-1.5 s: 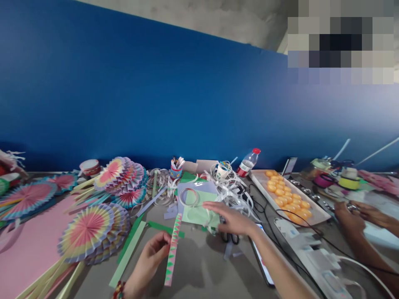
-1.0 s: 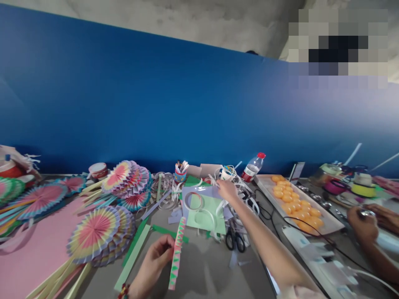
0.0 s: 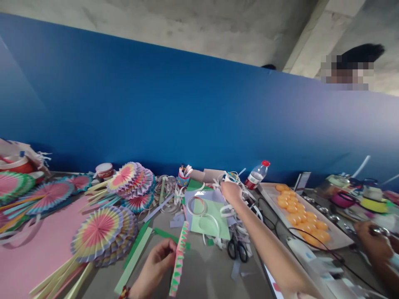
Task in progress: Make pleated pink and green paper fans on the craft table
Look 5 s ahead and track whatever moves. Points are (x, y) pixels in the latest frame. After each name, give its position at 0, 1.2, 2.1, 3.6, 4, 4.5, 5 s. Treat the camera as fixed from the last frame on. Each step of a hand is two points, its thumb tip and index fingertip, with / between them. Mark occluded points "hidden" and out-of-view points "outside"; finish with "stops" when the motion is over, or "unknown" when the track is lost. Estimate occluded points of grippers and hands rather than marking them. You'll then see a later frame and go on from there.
pink and green pleated paper fan: (180, 257) (179, 255) (169, 248) (158, 232) (161, 239) (206, 201) (199, 202)
length of red thread: hidden (234, 144) (222, 216) (225, 217) (212, 215) (213, 200) (213, 202)
curled white paper strip: (218, 184) (228, 149) (212, 230) (207, 227) (207, 227) hidden hidden
left hand: (180, 251)/(176, 255) (178, 250)/(175, 255) (173, 242)/(170, 243) (162, 233)/(158, 231) (161, 238)/(161, 233) (210, 204)/(213, 200) unknown
right hand: (220, 187)/(222, 183) (239, 131)/(243, 136) (226, 210)/(225, 218) (226, 220)/(223, 218) (216, 218)/(210, 220) (217, 204)/(211, 205) (215, 208)/(214, 210)

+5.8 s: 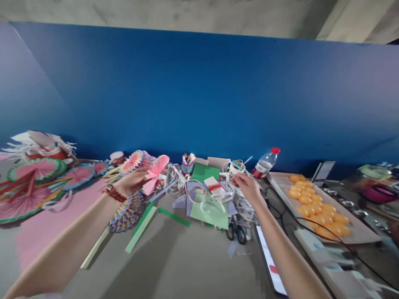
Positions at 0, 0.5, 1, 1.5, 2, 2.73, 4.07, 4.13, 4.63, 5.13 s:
pink and green pleated paper fan: (156, 174) (150, 196) (122, 226) (133, 221) (155, 217) (172, 217) (177, 213) (177, 213) (172, 213) (177, 214)
length of red thread: (233, 177) (226, 196) (183, 181) (197, 161) (186, 218) (188, 217) (189, 220) (187, 219) (184, 216) (187, 217)
left hand: (156, 174)/(161, 173) (154, 197)/(155, 192) (127, 223)/(129, 221) (135, 217)/(135, 218) (160, 217)/(164, 215) (178, 215)/(183, 210) unknown
right hand: (234, 176)/(231, 181) (230, 202)/(224, 199) (185, 184)/(186, 181) (204, 160)/(205, 160) (197, 219)/(195, 224) (193, 219)/(193, 224) (195, 223)/(192, 225) (195, 222)/(192, 225) (193, 219)/(190, 221) (194, 219)/(192, 221)

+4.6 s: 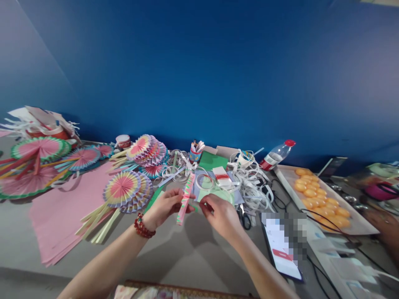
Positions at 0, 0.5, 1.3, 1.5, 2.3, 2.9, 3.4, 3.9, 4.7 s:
pink and green pleated paper fan: (186, 199) (189, 199) (193, 198) (197, 205) (192, 196) (183, 181) (186, 186) (193, 203) (193, 200)
length of red thread: (197, 202) (199, 203) (198, 204) (199, 194) (198, 195) (197, 196) (191, 199) (192, 185) hidden
left hand: (188, 194)/(188, 198) (189, 197)/(184, 201) (188, 197)/(186, 198) (188, 201)/(189, 202) (186, 195)/(184, 196) (186, 181)/(183, 185) (186, 186)/(181, 190) (183, 198)/(184, 200) (185, 197)/(182, 199)
right hand: (205, 205)/(202, 207) (205, 206)/(204, 207) (205, 207)/(206, 214) (206, 195)/(207, 201) unknown

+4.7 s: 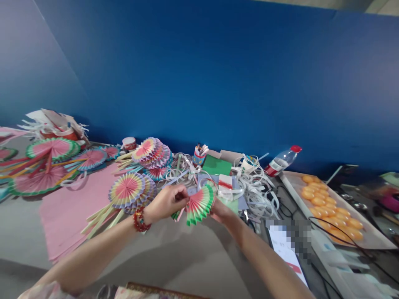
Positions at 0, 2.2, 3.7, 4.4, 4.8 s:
pink and green pleated paper fan: (197, 203) (187, 184) (185, 183) (190, 190) (200, 215)
left hand: (189, 200)/(186, 202) (189, 183)/(182, 187) (185, 186)/(179, 188) (182, 191)/(182, 193) (189, 207)/(190, 211)

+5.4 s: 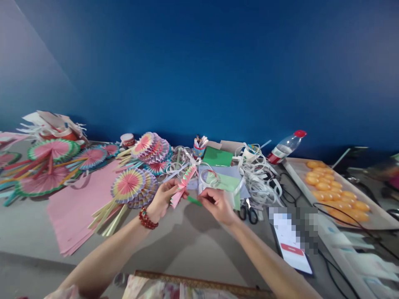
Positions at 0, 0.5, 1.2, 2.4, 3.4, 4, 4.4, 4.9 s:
pink and green pleated paper fan: (183, 185) (183, 199) (187, 216) (188, 224) (193, 231) stops
length of red thread: (197, 196) (199, 206) (195, 220) (194, 224) (205, 220) (199, 221) (204, 223) (203, 221)
left hand: (185, 186)/(183, 187) (187, 199)/(188, 200) (191, 214)/(193, 216) (160, 219)/(161, 204) (201, 227)/(197, 228) (199, 222)/(201, 225) stops
right hand: (199, 197)/(201, 203) (202, 212)/(201, 202) (201, 221)/(197, 227) (198, 220)/(197, 226) (208, 221)/(209, 224) (203, 218)/(206, 228) (211, 232)/(209, 234) (204, 222)/(206, 228)

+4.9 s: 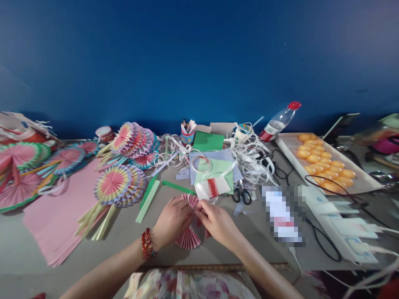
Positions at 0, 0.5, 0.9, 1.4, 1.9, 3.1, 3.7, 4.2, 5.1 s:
length of red thread: (196, 211) (193, 217) (193, 217) (192, 215) (193, 214) (196, 216) (197, 216) (197, 215) (201, 220)
left hand: (194, 214)/(192, 216) (191, 213)/(192, 218) (191, 215)/(192, 218) (190, 214)/(192, 216) (189, 215)/(190, 216) (188, 215)/(190, 220) (186, 217)/(191, 222) (183, 220)/(190, 223) (195, 225)/(198, 229)
right hand: (197, 211)/(199, 218) (197, 224)/(197, 229) (198, 222)/(195, 224) (196, 218)/(194, 219) (196, 219)/(194, 219) (199, 219)/(196, 221) (206, 222)/(203, 225) (206, 222)/(205, 227) (206, 221)/(204, 224)

